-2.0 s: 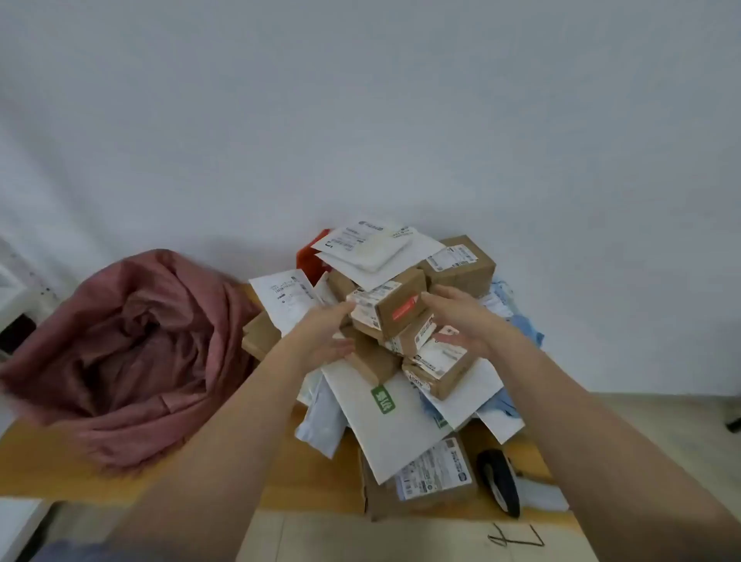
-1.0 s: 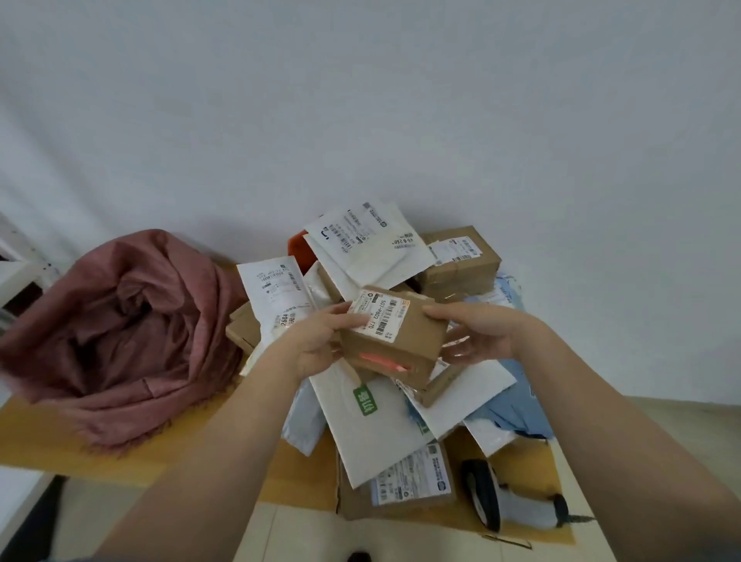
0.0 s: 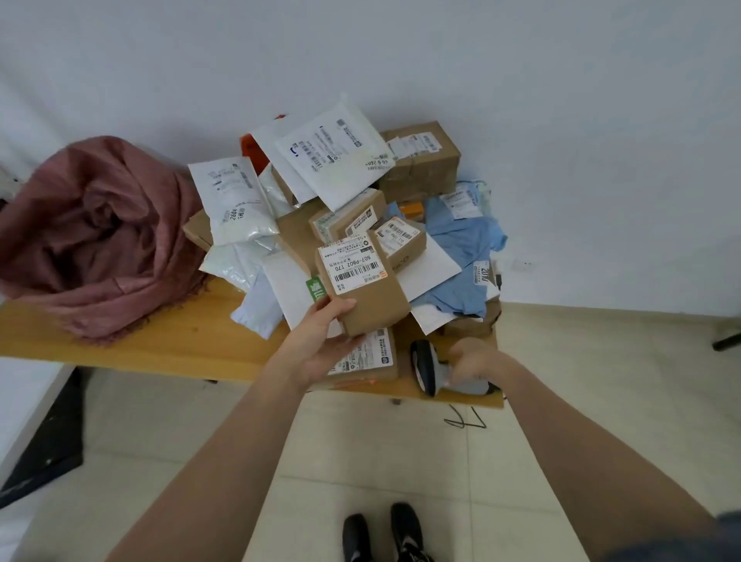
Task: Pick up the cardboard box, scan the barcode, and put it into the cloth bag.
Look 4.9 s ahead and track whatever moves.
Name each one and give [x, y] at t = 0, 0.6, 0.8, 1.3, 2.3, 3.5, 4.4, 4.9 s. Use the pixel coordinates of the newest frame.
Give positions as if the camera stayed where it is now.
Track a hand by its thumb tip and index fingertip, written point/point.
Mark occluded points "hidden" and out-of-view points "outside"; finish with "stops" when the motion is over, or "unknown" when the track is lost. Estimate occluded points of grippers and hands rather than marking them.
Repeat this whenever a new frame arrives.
small cardboard box with red sticker: [361, 283] [340, 293] [331, 286] [272, 248] [127, 270] [94, 262] [102, 254] [102, 254]
gray handheld barcode scanner: [446, 373] [437, 384] [435, 383] [391, 265] [199, 170] [73, 142] [184, 115] [297, 126]
left hand: [359, 303]/[349, 295] [331, 318]/[329, 303] [321, 307]/[320, 297] [261, 276]/[252, 267] [104, 282]/[103, 297] [26, 240]/[44, 258] [117, 179]/[129, 182] [202, 164]/[208, 164]
right hand: [447, 384]/[450, 369] [449, 404]/[450, 382] [447, 398]/[446, 391] [359, 287]/[376, 279] [129, 207]/[166, 222] outside/[17, 147] [124, 100]/[138, 112] [244, 105]/[256, 114]

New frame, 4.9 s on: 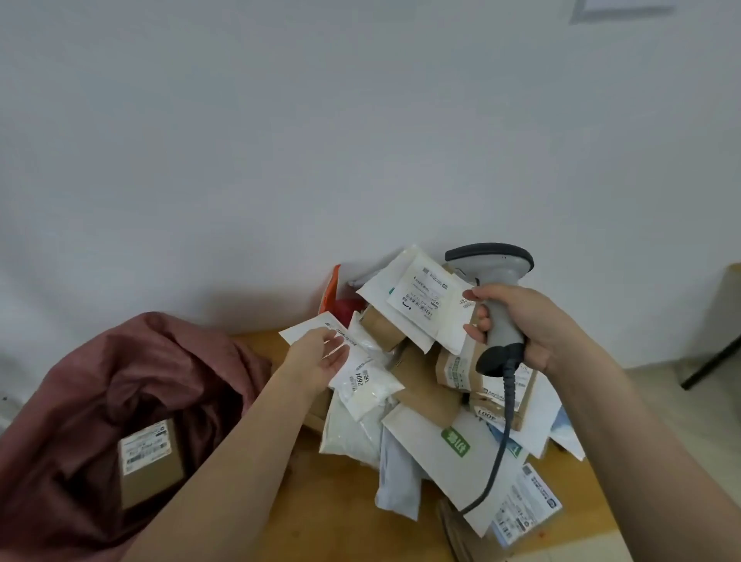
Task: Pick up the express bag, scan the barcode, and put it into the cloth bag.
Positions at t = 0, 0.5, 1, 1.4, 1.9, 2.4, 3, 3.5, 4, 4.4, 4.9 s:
gray handheld barcode scanner: [497, 299] [527, 275] [521, 284] [510, 280] [467, 263] [438, 252] [426, 257] [397, 279] [410, 279] [412, 280] [356, 292]
small cream express bag: [433, 300] [431, 300] [427, 303] [438, 312] [355, 276] [335, 256] [295, 266] [246, 280] [220, 297] [192, 332] [122, 428]
left hand: [336, 336]/[340, 334] [450, 330]/[441, 323] [448, 332]/[439, 326] [418, 317]/[412, 313] [327, 310]/[326, 297] [366, 296]/[359, 277] [282, 314]/[279, 298] [262, 340]/[248, 314] [243, 358]/[223, 331] [228, 387]/[201, 363] [147, 443]/[128, 441]
right hand: [464, 292]/[462, 294] [502, 276]/[497, 280] [500, 284]/[497, 291] [490, 280]/[481, 287] [445, 264]/[442, 270] [402, 251]/[419, 257] [402, 268]/[406, 264] [373, 296]/[390, 307] [386, 302]/[419, 314] [388, 302]/[413, 313] [330, 307]/[344, 314]

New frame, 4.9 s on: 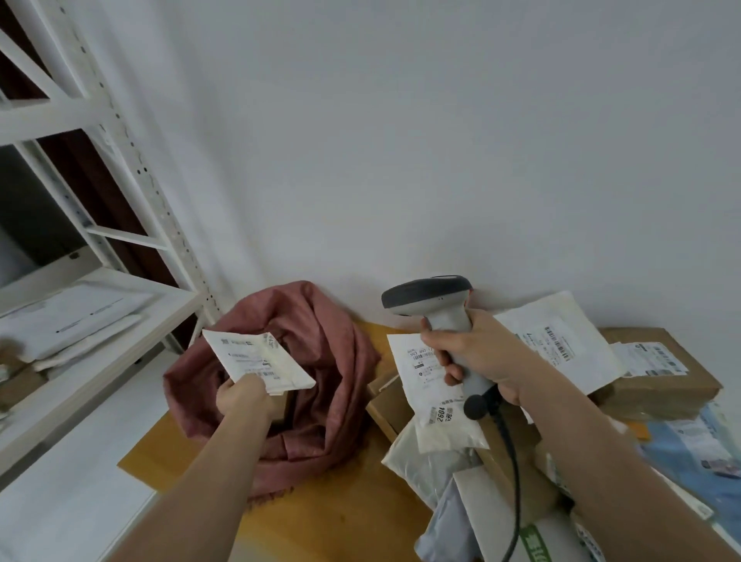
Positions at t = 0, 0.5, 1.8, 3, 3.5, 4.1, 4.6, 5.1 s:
gray handheld barcode scanner: [448, 327] [468, 313] [496, 327] [468, 312] [434, 321] [536, 316] [631, 346] [612, 341]
small cream express bag: [259, 360] [304, 401] stops
long white express bag: [433, 392] [433, 392] [388, 355] [319, 338] [276, 362] [298, 360] stops
white express bag with teal label: [558, 342] [558, 342] [558, 342] [558, 342] [558, 342] [558, 342] [534, 355] [507, 348]
left hand: [260, 380]/[252, 372] [335, 352]/[336, 347] [374, 375]/[376, 368] [302, 351]/[306, 346] [257, 354]/[245, 369] [399, 338]/[400, 335] [517, 364]/[504, 360] [461, 338]/[461, 336]
right hand: [417, 332]/[428, 343] [442, 315]/[446, 321] [466, 328]/[470, 336] [433, 318]/[445, 328] [407, 330]/[420, 338] [507, 316]/[508, 319] [592, 338]/[595, 335] [577, 339]/[578, 332]

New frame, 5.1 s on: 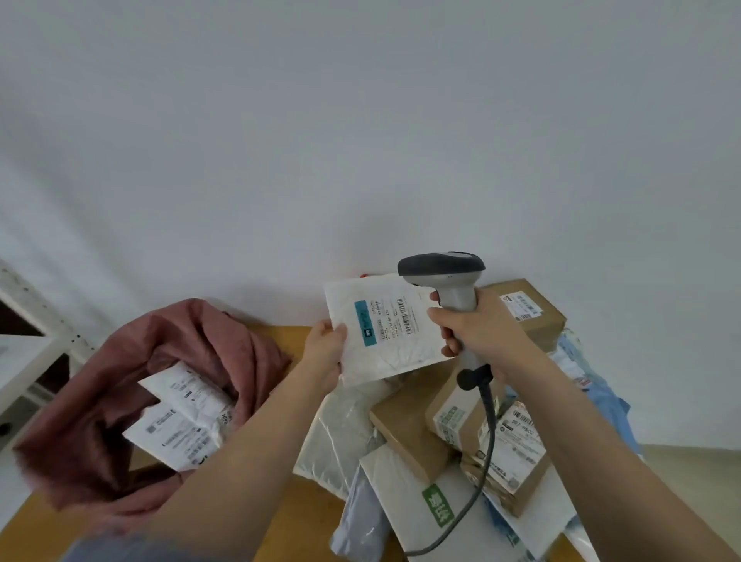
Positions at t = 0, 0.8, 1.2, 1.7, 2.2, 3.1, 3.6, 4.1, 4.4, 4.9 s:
gray handheld barcode scanner: [456, 304] [371, 288] [380, 276] [376, 284] [340, 295] [319, 302] [289, 308] [367, 292] [438, 294] [486, 303]
white express bag with teal label: [387, 327] [240, 311] [288, 289] [293, 297] [221, 294] [139, 367] [159, 396] [171, 406] stops
long cardboard box with blue-marked label: [436, 317] [436, 317] [436, 317] [436, 317] [436, 317] [436, 317] [436, 317] [436, 317] [436, 317] [420, 323]
left hand: [344, 327]/[344, 325] [250, 336]/[247, 310] [298, 334]/[301, 300] [266, 314]/[272, 289] [216, 335]/[211, 308] [145, 378]/[127, 370] [155, 376]/[99, 407] [252, 348]/[253, 346] [341, 338]/[337, 338] [417, 353]/[362, 327]
right hand: [428, 309]/[430, 301] [344, 293]/[351, 303] [337, 297]/[358, 278] [349, 314]/[361, 302] [314, 304]/[326, 315] [290, 318]/[298, 320] [264, 321]/[275, 327] [341, 301]/[347, 306] [414, 299]/[411, 298] [457, 307]/[457, 309]

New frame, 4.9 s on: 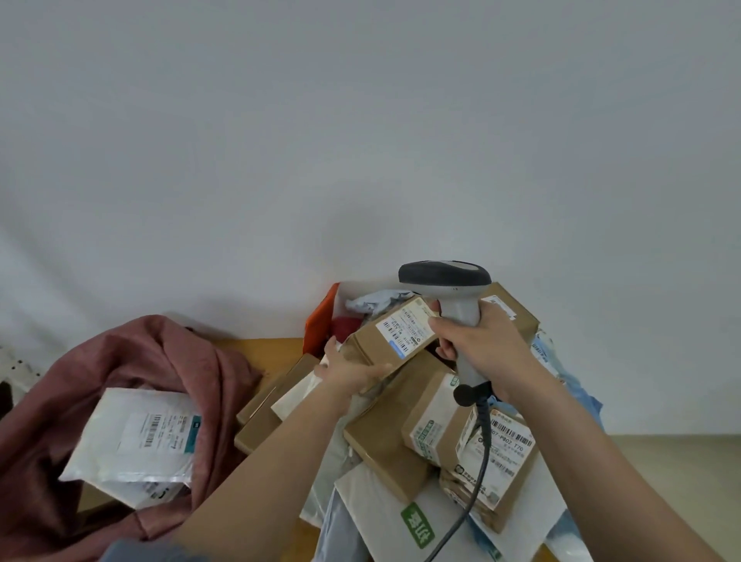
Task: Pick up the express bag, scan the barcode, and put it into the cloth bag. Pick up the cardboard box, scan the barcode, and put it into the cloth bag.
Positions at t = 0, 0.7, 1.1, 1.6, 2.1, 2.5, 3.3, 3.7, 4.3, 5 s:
gray handheld barcode scanner: [459, 315] [457, 301] [394, 301] [366, 296] [353, 296] [317, 315] [254, 339] [245, 343] [197, 351] [156, 346]
long cardboard box with blue-marked label: [394, 334] [355, 336] [296, 340] [274, 310] [261, 295] [215, 315] [179, 348] [163, 358] [109, 411] [23, 434]
left hand: [391, 366]/[334, 340] [336, 345]/[312, 293] [216, 361]/[242, 296] [201, 305]/[186, 274] [283, 313]/[291, 311] [218, 336]/[231, 337] [183, 360]/[193, 359] [168, 372]/[174, 372] [94, 397]/[104, 418] [45, 455]/outside
right hand: [429, 320]/[429, 322] [425, 308]/[430, 305] [356, 307]/[369, 302] [325, 300]/[336, 288] [302, 306]/[327, 283] [290, 306]/[300, 316] [206, 331]/[223, 343] [195, 333]/[216, 348] [145, 349]/[167, 360] [120, 348]/[135, 357]

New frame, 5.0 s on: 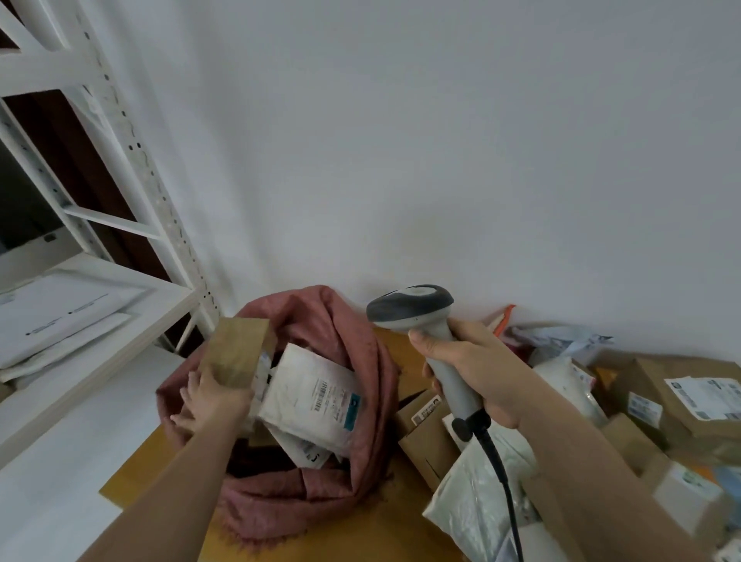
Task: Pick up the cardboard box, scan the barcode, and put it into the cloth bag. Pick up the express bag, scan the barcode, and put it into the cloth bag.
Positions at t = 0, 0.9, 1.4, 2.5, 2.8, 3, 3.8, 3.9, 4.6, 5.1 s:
gray handheld barcode scanner: [435, 343] [705, 371] outside outside [683, 381] [654, 375] [714, 417] [726, 419] [644, 414] [531, 385]
long cardboard box with blue-marked label: [237, 365] [236, 390] stops
small cardboard box with green-print tape: [683, 498] [683, 498] [698, 537] [576, 366] [524, 329] [491, 334] [425, 330] [424, 332] [344, 374] [310, 367]
left hand: [249, 390]/[207, 370] [500, 393]/[500, 390] [716, 543]/[619, 453] [507, 344]/[547, 352] [474, 308]/[498, 316] [451, 321]/[469, 319] [379, 321]/[408, 321] [378, 321]/[406, 322] [328, 335]/[334, 351] [277, 386]/[264, 403]
right hand: [404, 335]/[409, 347] [680, 338]/[651, 352] outside [722, 375]/[697, 382] [659, 359]/[636, 363] [626, 358]/[610, 363] [680, 417]/[677, 423] [689, 420]/[690, 428] [607, 414]/[602, 418] [501, 385]/[502, 391]

